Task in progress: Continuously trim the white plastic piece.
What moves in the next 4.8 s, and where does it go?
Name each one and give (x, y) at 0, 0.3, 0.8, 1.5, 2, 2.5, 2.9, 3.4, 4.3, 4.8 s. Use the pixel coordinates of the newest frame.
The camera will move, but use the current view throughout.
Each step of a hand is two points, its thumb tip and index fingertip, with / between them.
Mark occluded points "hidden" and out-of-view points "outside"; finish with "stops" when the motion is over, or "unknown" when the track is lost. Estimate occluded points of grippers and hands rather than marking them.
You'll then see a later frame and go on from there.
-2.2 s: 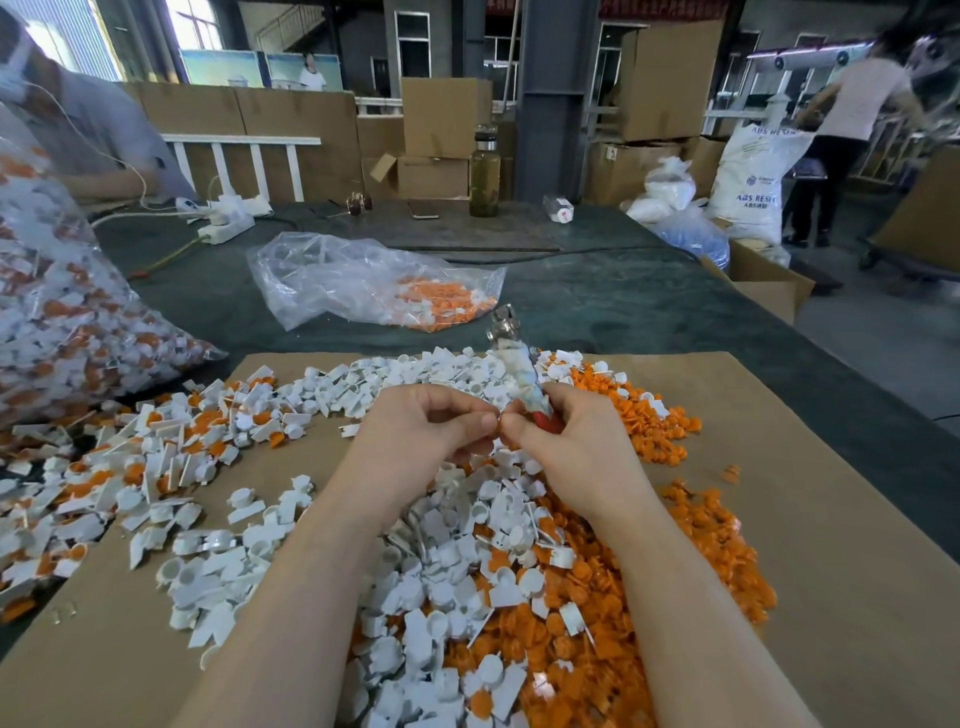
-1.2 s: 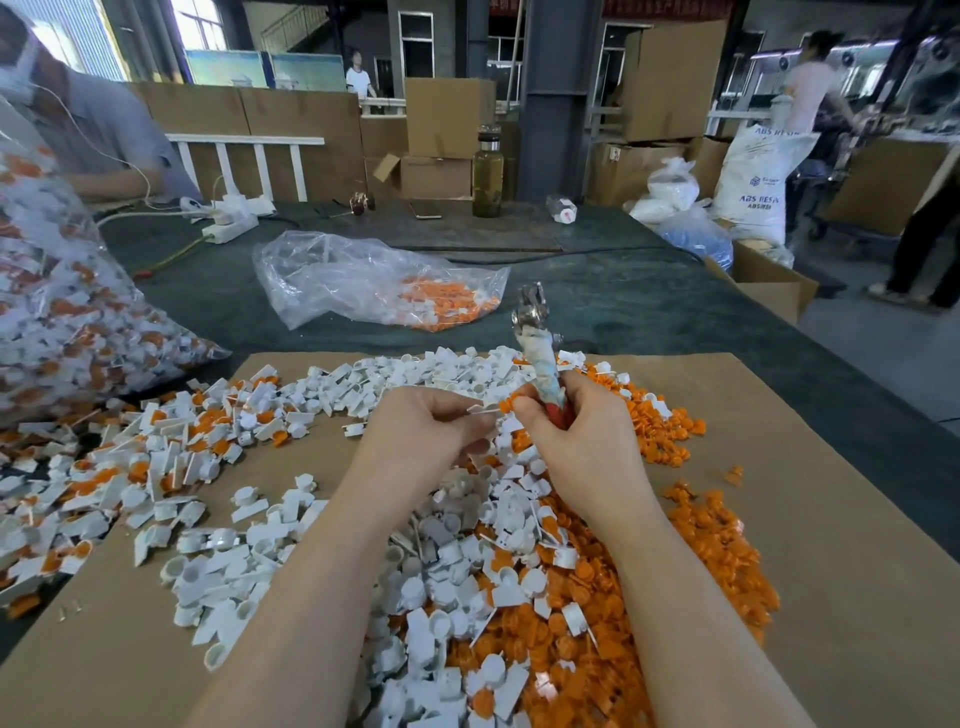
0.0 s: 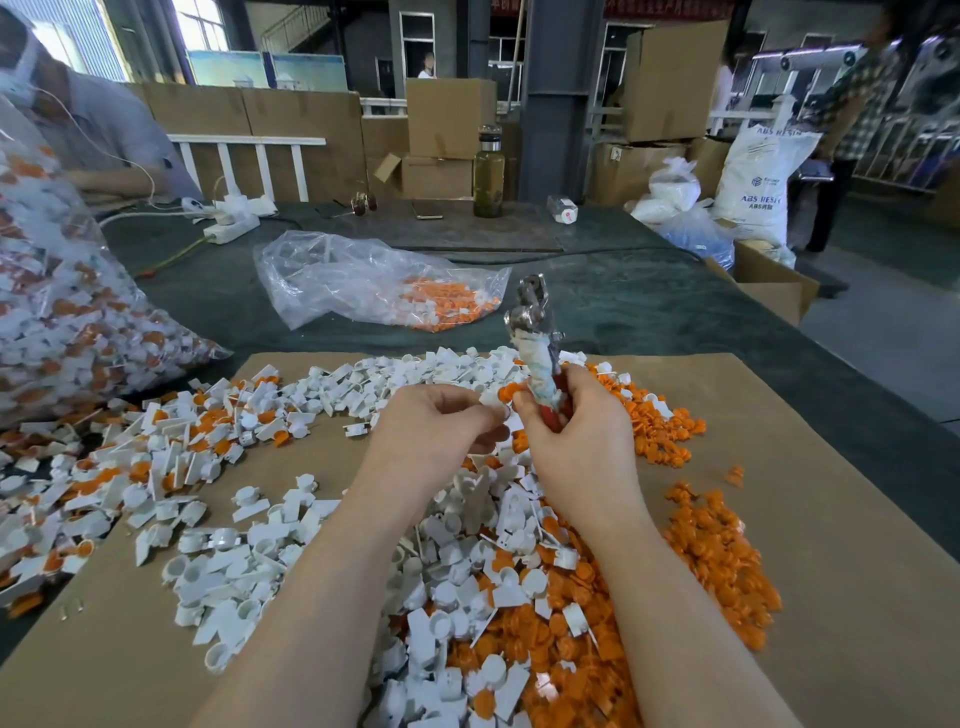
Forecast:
metal pliers with taped red handles: (538, 357) (543, 356) (531, 357) (540, 382) (527, 407) (518, 406) (562, 371) (580, 407) (544, 422) (552, 398)
small white plastic piece: (490, 399) (495, 393) (497, 392) (479, 377) (463, 364) (456, 363) (320, 370) hidden hidden hidden
small orange plastic cap: (509, 392) (513, 386) (512, 389) (491, 377) (475, 367) (466, 363) (308, 367) hidden hidden hidden
left hand: (503, 405)/(509, 419) (504, 402)/(516, 418) (499, 395)/(498, 423) (484, 374)/(492, 398) (467, 362)/(467, 390) (458, 361)/(469, 390) (322, 375)/(342, 375) (241, 392)/(258, 375) (471, 448)/(475, 428) (479, 428)/(475, 431)
right hand: (515, 391)/(524, 383) (514, 390)/(530, 385) (511, 392)/(519, 391) (521, 437)/(524, 430) (511, 467)/(508, 454) (529, 469)/(507, 470) (557, 415)/(559, 423) (597, 449)/(601, 454) (561, 454)/(563, 446) (543, 433)/(560, 433)

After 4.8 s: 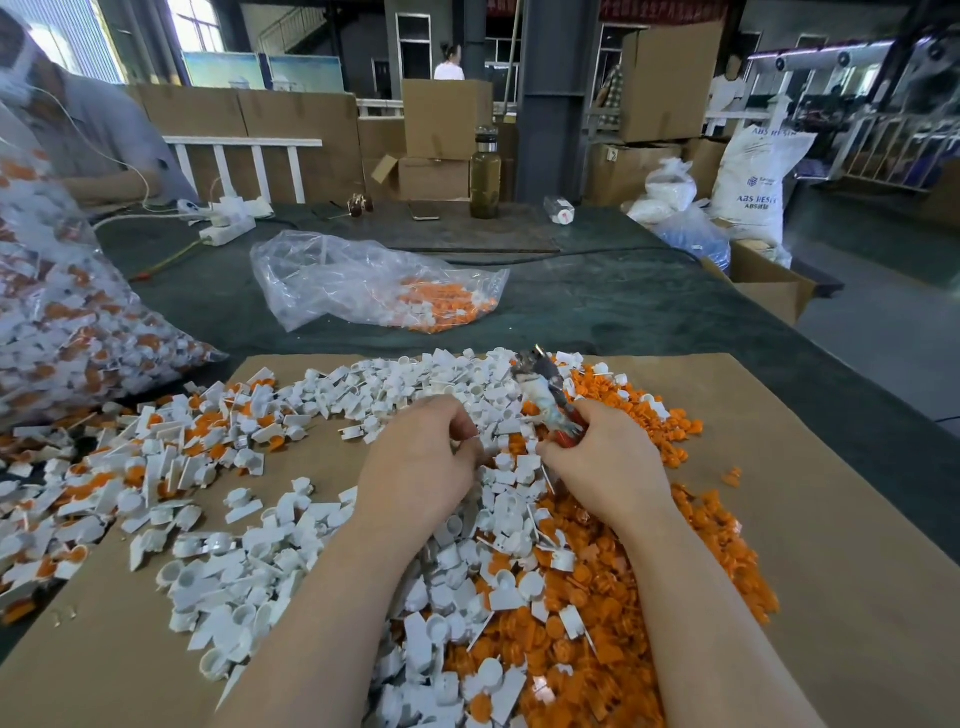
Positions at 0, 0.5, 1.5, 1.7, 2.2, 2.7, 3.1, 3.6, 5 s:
metal pliers with taped red handles: (549, 399) (545, 381) (549, 357) (548, 358) (543, 355) (536, 357) (541, 372) (518, 409) (577, 403)
small white plastic piece: hidden hidden (492, 392) (493, 388) (500, 387) (502, 390) (471, 384) (453, 367) hidden
small orange plastic cap: hidden hidden (512, 391) (513, 387) (517, 388) (517, 392) (485, 384) (468, 369) hidden
left hand: (476, 430)/(472, 433) (473, 428)/(468, 436) (503, 403)/(492, 399) (505, 400)/(496, 397) (510, 393)/(504, 388) (509, 393)/(508, 390) (480, 385)/(472, 386) (462, 373)/(462, 372) (235, 412)/(240, 402)
right hand: (540, 435)/(557, 435) (530, 418)/(538, 417) (515, 388)/(526, 389) (516, 386)/(532, 389) (513, 390)/(532, 395) (511, 392)/(526, 398) (519, 427)/(514, 410) (504, 469)/(499, 445) (578, 439)/(589, 450)

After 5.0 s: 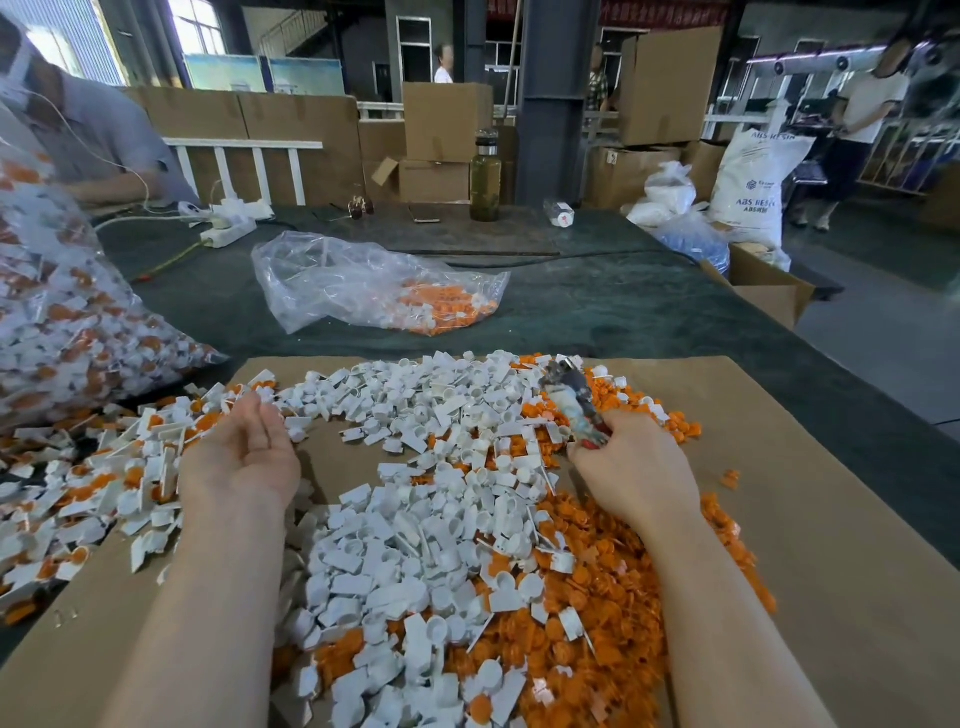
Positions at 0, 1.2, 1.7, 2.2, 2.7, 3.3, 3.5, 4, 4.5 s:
metal pliers with taped red handles: (576, 405) (570, 380) (563, 358) (546, 365) (543, 362) (540, 364) (539, 365) (525, 372) (528, 394)
small white plastic piece: hidden hidden (472, 391) (474, 384) (484, 388) (498, 390) (500, 393) (495, 395) (464, 376)
small orange plastic cap: hidden hidden (523, 395) (513, 394) (511, 390) (514, 390) (513, 392) (509, 396) (477, 375)
left hand: (236, 413)/(241, 403) (457, 408)/(453, 386) (486, 403)/(473, 392) (487, 394)/(473, 378) (500, 395)/(485, 397) (509, 401)/(501, 409) (511, 400)/(512, 401) (510, 387)/(495, 405) (472, 379)/(467, 386)
right hand: (578, 441)/(588, 452) (554, 409)/(570, 425) (527, 392)/(538, 395) (515, 393)/(526, 402) (514, 391)/(528, 400) (513, 398)/(529, 396) (511, 400)/(529, 399) (517, 416)/(522, 416) (512, 454)/(510, 441)

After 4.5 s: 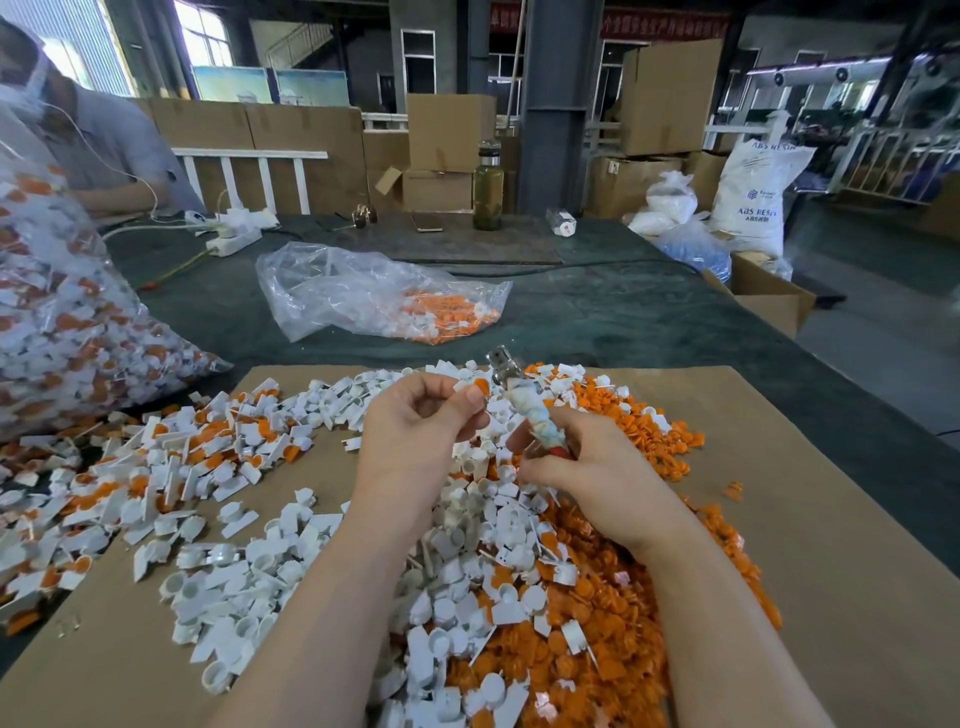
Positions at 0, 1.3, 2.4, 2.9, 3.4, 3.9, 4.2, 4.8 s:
metal pliers with taped red handles: (531, 405) (551, 401) (543, 435) (550, 433) (558, 434) (550, 419) (546, 418) (546, 395)
small white plastic piece: (466, 387) (319, 385) hidden hidden hidden hidden hidden hidden
small orange plastic cap: (480, 386) (317, 396) hidden hidden hidden hidden hidden hidden
left hand: (475, 390)/(470, 398) (302, 407)/(314, 399) (491, 489)/(470, 444) (570, 544)/(554, 482) (466, 464)/(469, 455) (527, 481)/(527, 479) (541, 497)/(566, 482) (510, 429)/(519, 413)
right hand: (514, 466)/(513, 452) (546, 439)/(544, 448) (551, 465)/(554, 462) (549, 464)/(560, 464) (553, 483)/(558, 479) (545, 455)/(560, 459) (542, 457)/(558, 459) (527, 441)/(531, 435)

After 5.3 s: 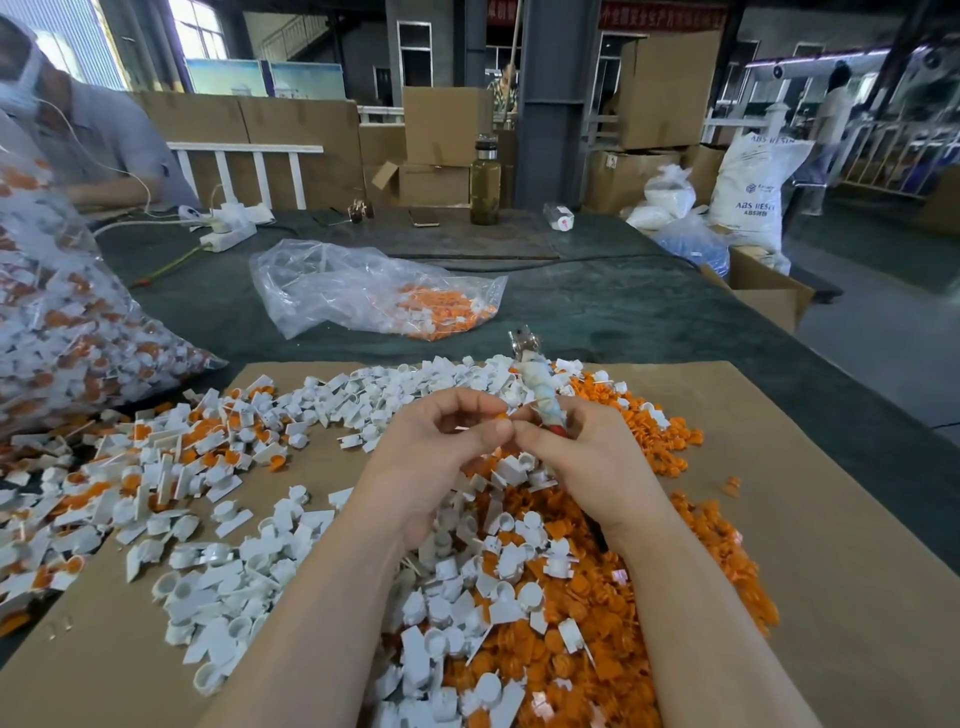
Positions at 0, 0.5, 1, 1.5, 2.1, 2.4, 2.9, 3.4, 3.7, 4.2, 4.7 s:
metal pliers with taped red handles: (540, 383) (553, 375) (549, 376) (542, 381) (546, 376) (547, 371) (542, 371) (544, 371) (538, 373) (544, 371) (526, 407)
small white plastic piece: hidden hidden hidden hidden (475, 417) (482, 406) (483, 394) (506, 401) (502, 398) (486, 393) (448, 376)
small orange plastic cap: hidden hidden hidden hidden (515, 414) (512, 403) (513, 398) (520, 401) (514, 403) (501, 396) (465, 379)
left hand: (512, 429)/(507, 410) (487, 480)/(502, 472) (504, 466)/(488, 461) (462, 468)/(460, 452) (472, 428)/(475, 401) (472, 418)/(491, 384) (498, 403)/(483, 392) (518, 403)/(527, 393) (511, 400)/(516, 394) (496, 395)/(489, 392) (460, 382)/(455, 377)
right hand: (508, 422)/(508, 424) (527, 405)/(530, 428) (524, 415)/(527, 415) (522, 419)/(521, 413) (517, 415)/(521, 410) (513, 401)/(524, 403) (511, 399)/(529, 408) (516, 400)/(534, 409) (517, 408)/(526, 421) (517, 402)/(517, 412) (501, 460)/(503, 450)

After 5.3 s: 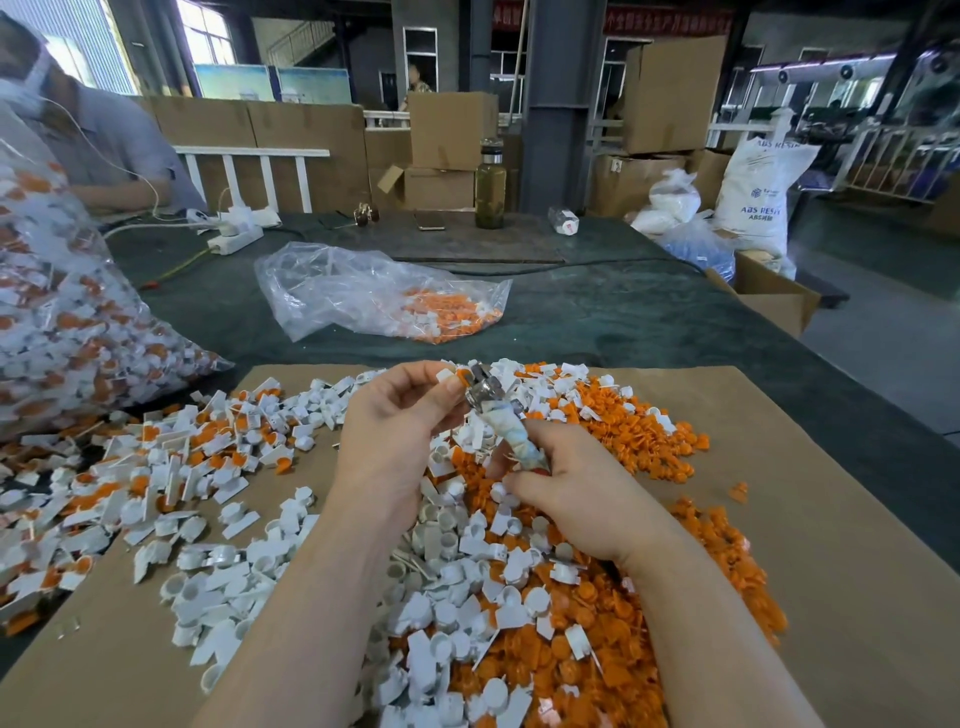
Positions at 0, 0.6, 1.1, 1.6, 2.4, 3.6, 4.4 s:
metal pliers with taped red handles: (507, 420) (542, 400) (579, 397) (551, 439) (557, 409) (568, 367) (543, 374)
left hand: (460, 383)/(460, 377) (317, 394)/(331, 388) (255, 397)/(259, 398) (515, 470)/(533, 460) (477, 446)/(492, 432) (522, 407)/(510, 397) (514, 398)/(505, 400)
right hand: (506, 474)/(488, 468) (531, 440)/(538, 445) (564, 425)/(576, 447) (552, 486)/(560, 479) (542, 440)/(556, 452) (528, 390)/(545, 394) (517, 408)/(528, 394)

